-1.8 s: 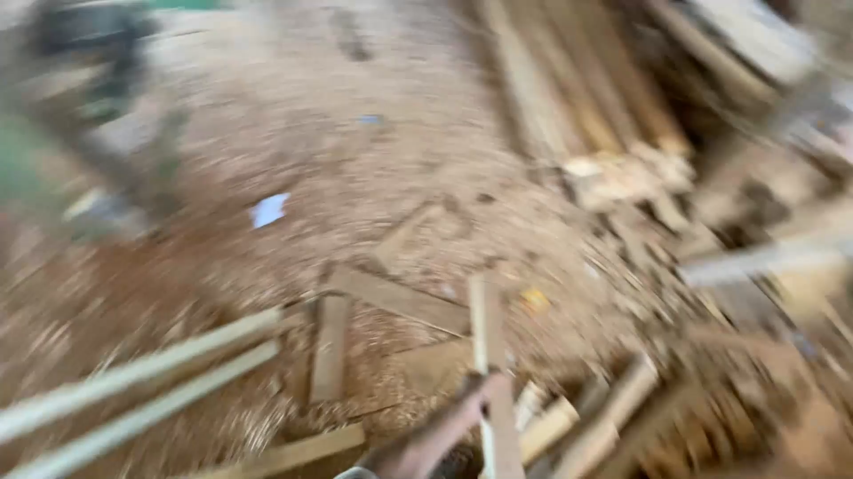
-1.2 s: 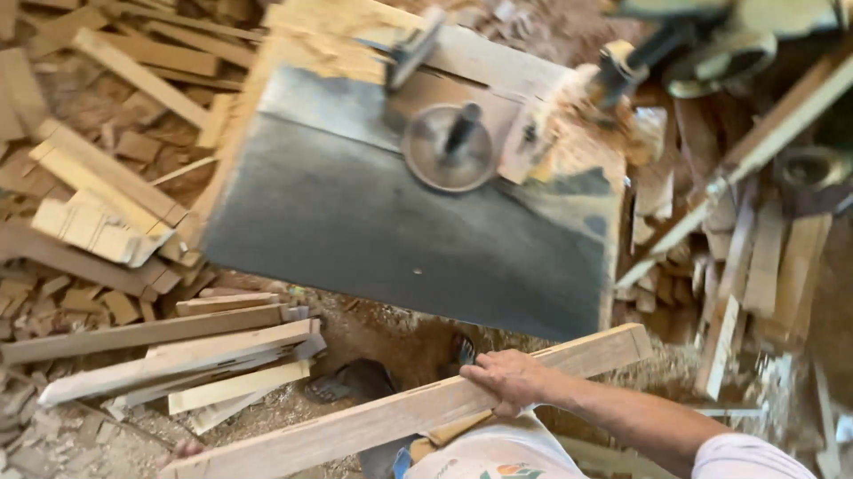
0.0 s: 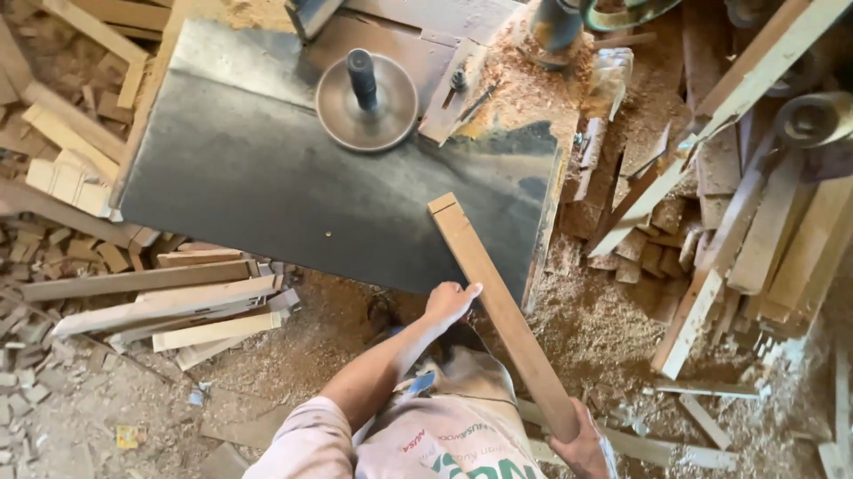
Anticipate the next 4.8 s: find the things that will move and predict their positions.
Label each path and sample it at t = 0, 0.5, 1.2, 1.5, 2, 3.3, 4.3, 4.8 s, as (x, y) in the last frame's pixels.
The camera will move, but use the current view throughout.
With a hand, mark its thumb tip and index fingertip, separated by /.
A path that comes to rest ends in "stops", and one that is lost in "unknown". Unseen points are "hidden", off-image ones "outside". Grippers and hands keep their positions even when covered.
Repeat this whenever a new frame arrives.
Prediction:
long wooden rail with mortise slots: (509, 330) (516, 274) (511, 245) (508, 242) (504, 236) (506, 239) (536, 287) (539, 296)
left hand: (479, 286)/(458, 303) (480, 234)/(474, 254) (472, 205)/(465, 222) (469, 202)/(463, 219) (465, 199)/(460, 216) (463, 196)/(458, 216) (526, 268)/(509, 272) (449, 200)/(449, 203)
right hand: (545, 441)/(565, 399) (564, 360)/(573, 322) (567, 327)/(573, 288) (565, 324)/(571, 286) (558, 320)/(568, 284) (558, 319)/(564, 280) (606, 383)/(587, 368) (604, 391)/(601, 368)

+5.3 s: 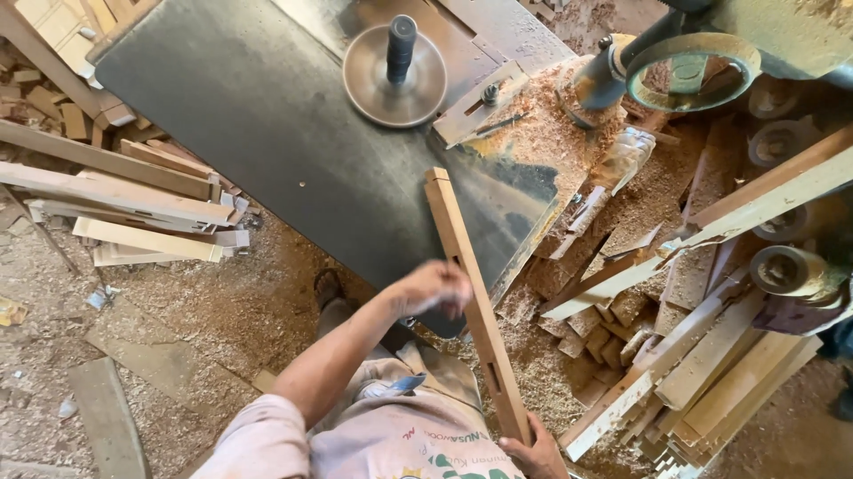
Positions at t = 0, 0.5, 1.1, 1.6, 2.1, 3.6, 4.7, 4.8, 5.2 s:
long wooden rail with mortise slots: (482, 323) (485, 318) (482, 320) (477, 301) (474, 272) (470, 257) (724, 423) (750, 443) (494, 305)
left hand: (459, 288)/(460, 289) (374, 255)/(367, 256) (434, 197)/(429, 212) (452, 253)/(437, 271) (450, 220)/(442, 237) (445, 203)/(435, 220) (680, 457)/(732, 394) (674, 472)/(708, 411) (476, 321)/(456, 324)
right hand: (503, 434)/(514, 411) (519, 418)/(493, 430) (507, 430)/(514, 415) (492, 402)/(521, 380) (490, 376)/(515, 355) (486, 360)/(509, 339) unknown

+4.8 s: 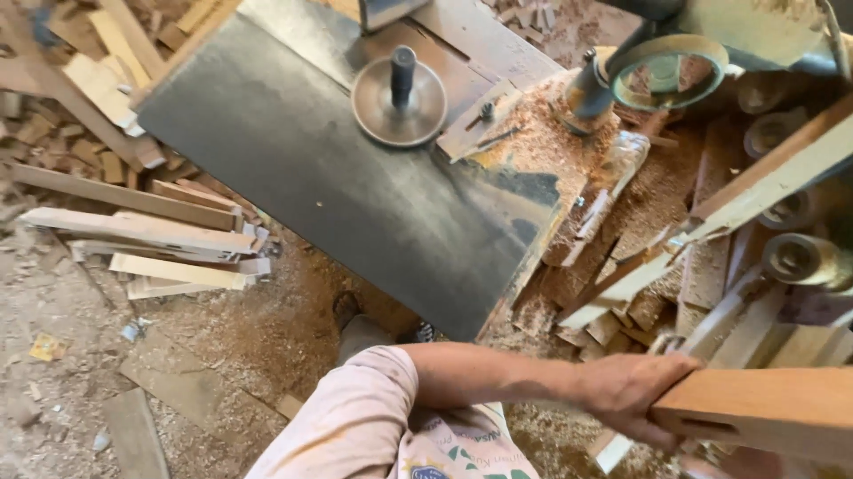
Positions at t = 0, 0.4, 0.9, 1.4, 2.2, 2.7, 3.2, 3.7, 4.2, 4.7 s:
long wooden rail with mortise slots: (746, 406) (501, 309) (475, 300) (511, 309) (473, 287) (474, 273) (474, 267) (471, 263) stops
left hand: (680, 444)/(707, 383) (484, 324)/(465, 329) (453, 253)/(441, 267) (436, 256)/(425, 229) (450, 239)/(438, 254) (450, 222)/(440, 238) (449, 217)/(439, 233) (447, 213)/(438, 228) stops
right hand: (719, 403)/(748, 333) (508, 390)/(532, 377) (490, 375)/(519, 352) (540, 381)/(535, 368) (488, 373)/(516, 346) (495, 368)/(516, 344) (495, 363)/(517, 336) (493, 358)/(515, 333) stops

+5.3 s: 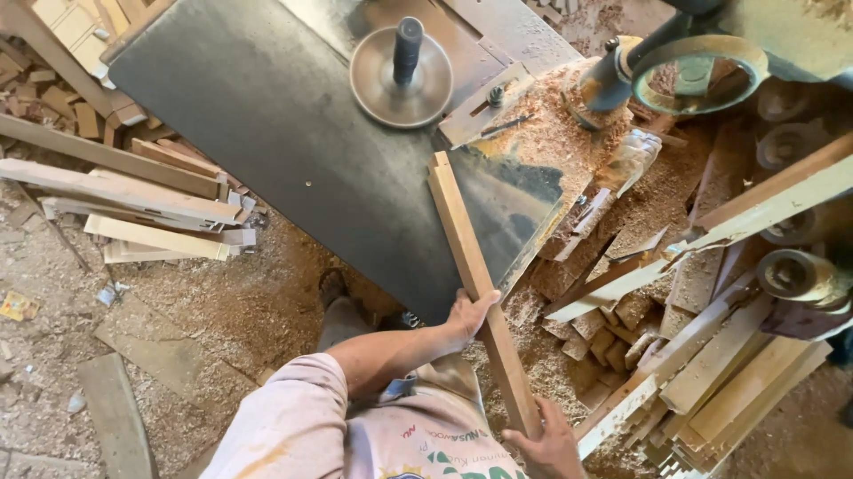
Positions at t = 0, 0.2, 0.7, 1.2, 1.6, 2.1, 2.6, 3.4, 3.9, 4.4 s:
long wooden rail with mortise slots: (485, 299) (485, 307) (477, 283) (475, 274) (474, 271) (474, 266) (474, 262) (473, 259) (458, 307) (346, 268)
left hand: (496, 293)/(476, 293) (490, 288)/(485, 298) (453, 225)/(434, 240) (451, 214)/(435, 230) (449, 208)/(435, 224) (449, 204)/(435, 219) (448, 199)/(432, 214) (446, 197)/(432, 215) (411, 278)/(396, 284) (283, 290)/(280, 303)
right hand: (505, 428)/(532, 397) (521, 435)/(514, 422) (491, 396)/(518, 374) (486, 387)/(512, 366) (485, 381)/(510, 358) (486, 375)/(511, 354) (485, 371)/(511, 350) (485, 371)/(508, 348) (486, 401)/(496, 361) (386, 342)/(401, 312)

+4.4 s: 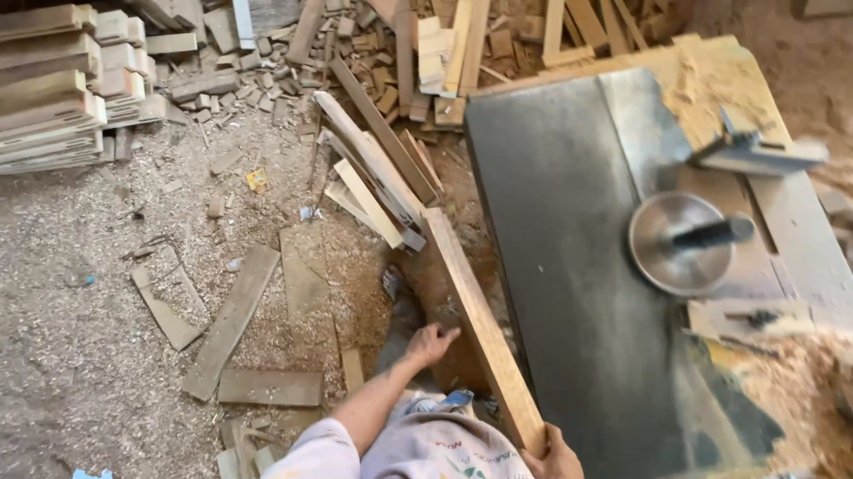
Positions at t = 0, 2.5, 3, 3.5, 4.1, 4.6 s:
long wooden rail with mortise slots: (485, 333) (363, 159) stops
long wooden rail with mortise slots: (554, 20) (555, 93) outside outside (226, 118) (333, 190)
right hand: (519, 447)/(542, 429) (534, 125)/(560, 123) (453, 54)/(476, 63) (350, 53)/(370, 69) (319, 213)/(340, 212) (392, 304)/(411, 295)

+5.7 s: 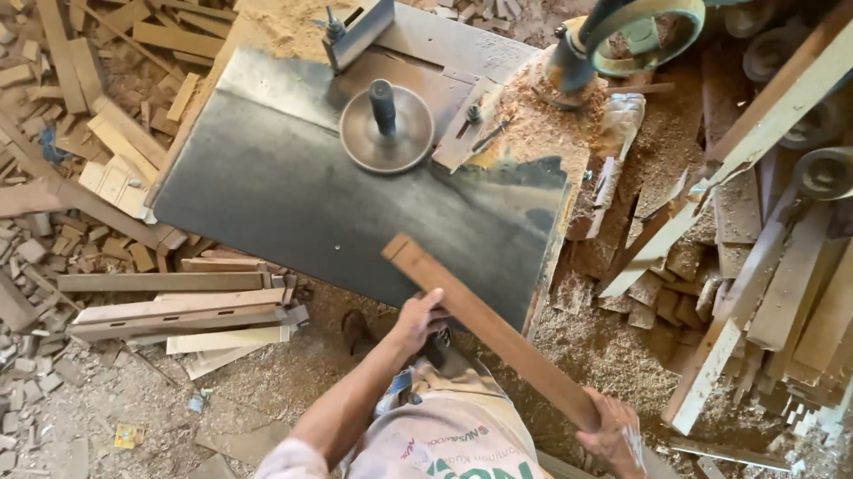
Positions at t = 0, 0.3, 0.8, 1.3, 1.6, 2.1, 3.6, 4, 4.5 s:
long wooden rail with mortise slots: (501, 341) (521, 332) (501, 285) (497, 267) (495, 262) (491, 257) (519, 312) (551, 319) (503, 303)
left hand: (438, 290)/(441, 294) (482, 280)/(473, 293) (465, 239)/(459, 256) (460, 220)/(454, 238) (459, 217)/(454, 235) (456, 212)/(450, 230) (473, 267)/(465, 273) (505, 325)/(501, 285) (486, 293)/(473, 301)
right hand: (576, 429)/(583, 386) (574, 440)/(589, 395) (549, 383)/(565, 348) (538, 360)/(560, 326) (536, 355)/(559, 323) (534, 349)/(554, 315) (570, 417)/(598, 395) (617, 431)/(619, 396) (555, 410)/(579, 381)

